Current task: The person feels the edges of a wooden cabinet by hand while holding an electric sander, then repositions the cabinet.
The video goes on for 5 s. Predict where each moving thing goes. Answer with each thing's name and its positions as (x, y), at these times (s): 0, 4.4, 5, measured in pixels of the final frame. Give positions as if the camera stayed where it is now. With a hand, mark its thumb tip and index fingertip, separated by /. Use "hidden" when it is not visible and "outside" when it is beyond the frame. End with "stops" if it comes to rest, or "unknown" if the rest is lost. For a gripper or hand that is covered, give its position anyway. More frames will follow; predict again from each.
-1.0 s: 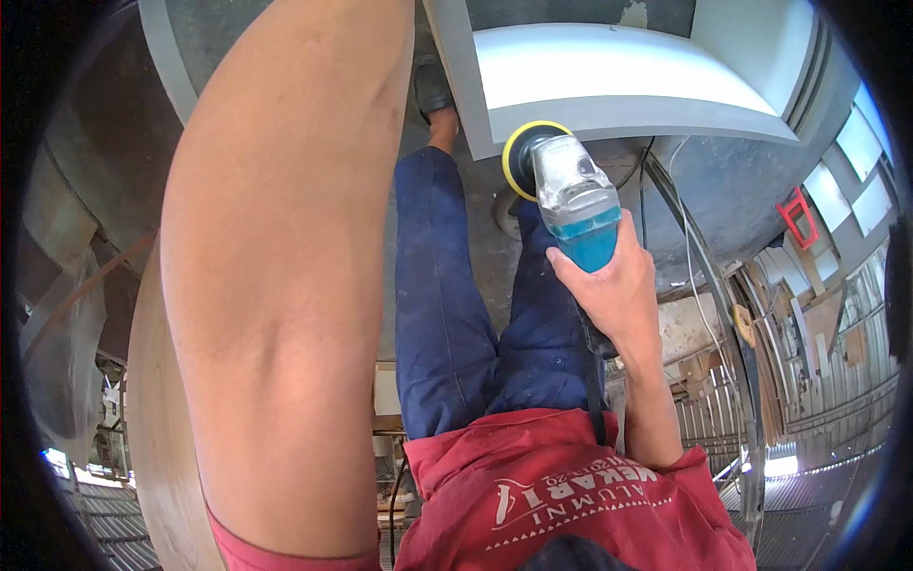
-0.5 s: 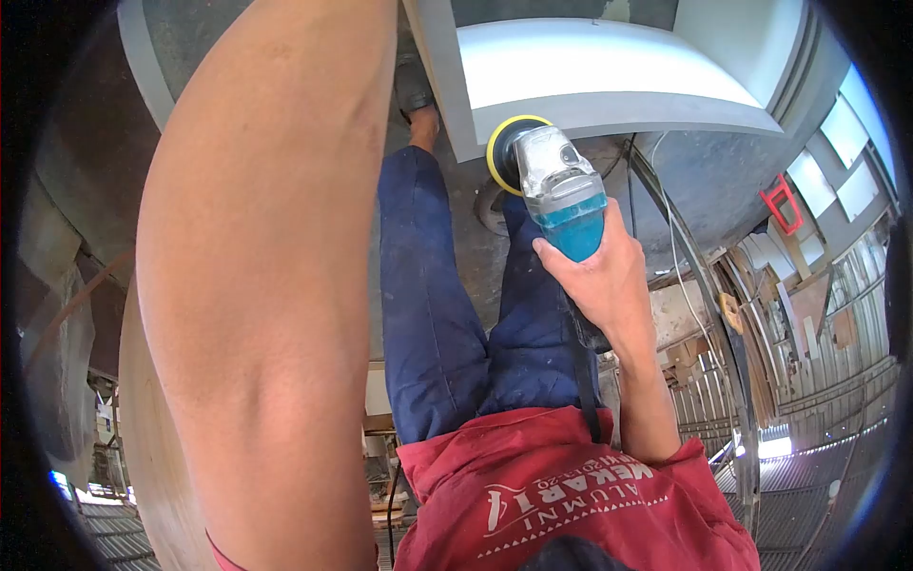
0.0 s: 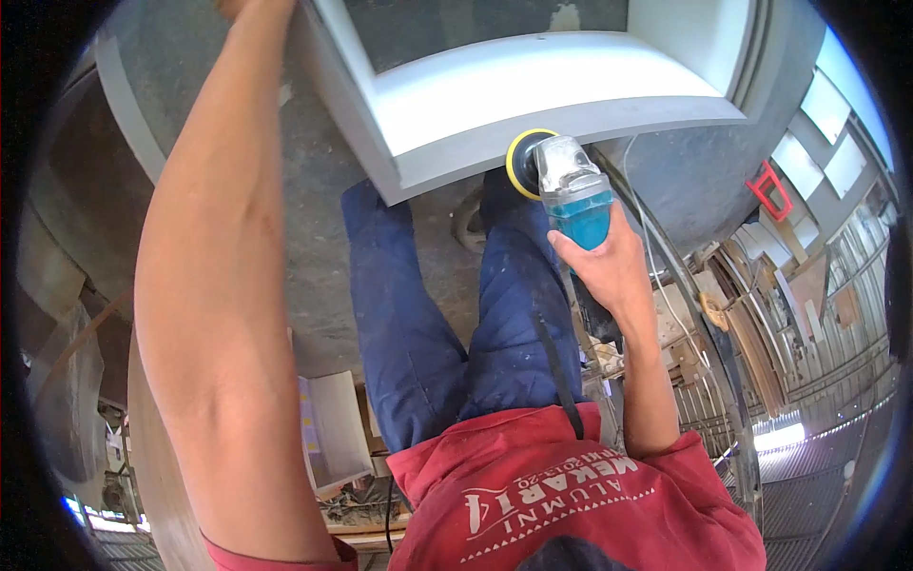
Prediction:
teal electric sander with yellow pad: hidden (624, 188) (678, 174)

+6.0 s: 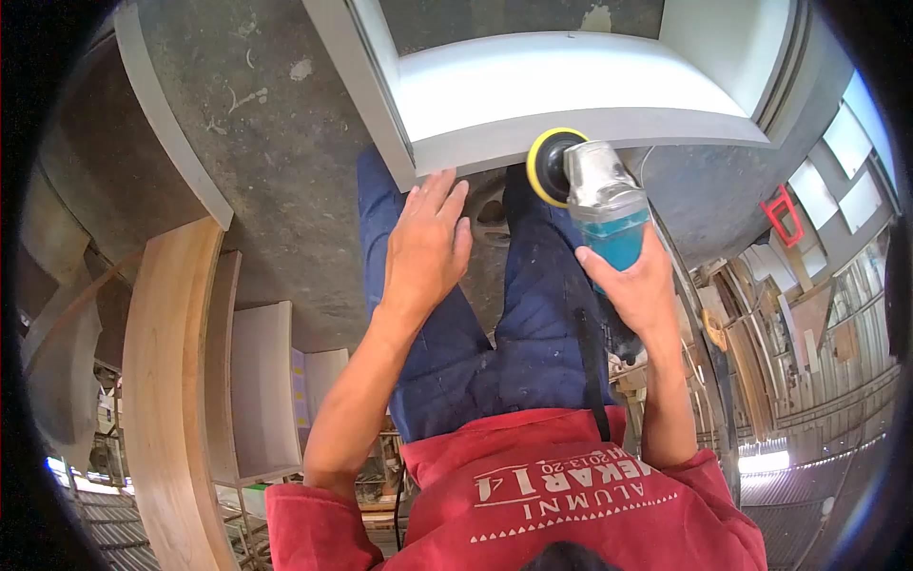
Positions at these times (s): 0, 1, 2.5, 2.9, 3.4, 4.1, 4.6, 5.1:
teal electric sander with yellow pad: (608, 214) (627, 244) (723, 273) (723, 256) (599, 232) (498, 220) (658, 306) (643, 267)
left hand: (456, 223)/(455, 183) outside (657, 149)/(662, 119) (528, 148)/(523, 105) (423, 204)/(416, 170) (370, 266)/(337, 223) (526, 396)/(553, 338) (614, 322)/(596, 292)
right hand: (582, 250)/(614, 215) (596, 284)/(612, 241) (721, 282)/(705, 267) (714, 272)/(708, 249) (577, 266)/(611, 235) (473, 261)/(519, 232) (647, 351)/(635, 307) (648, 277)/(629, 255)

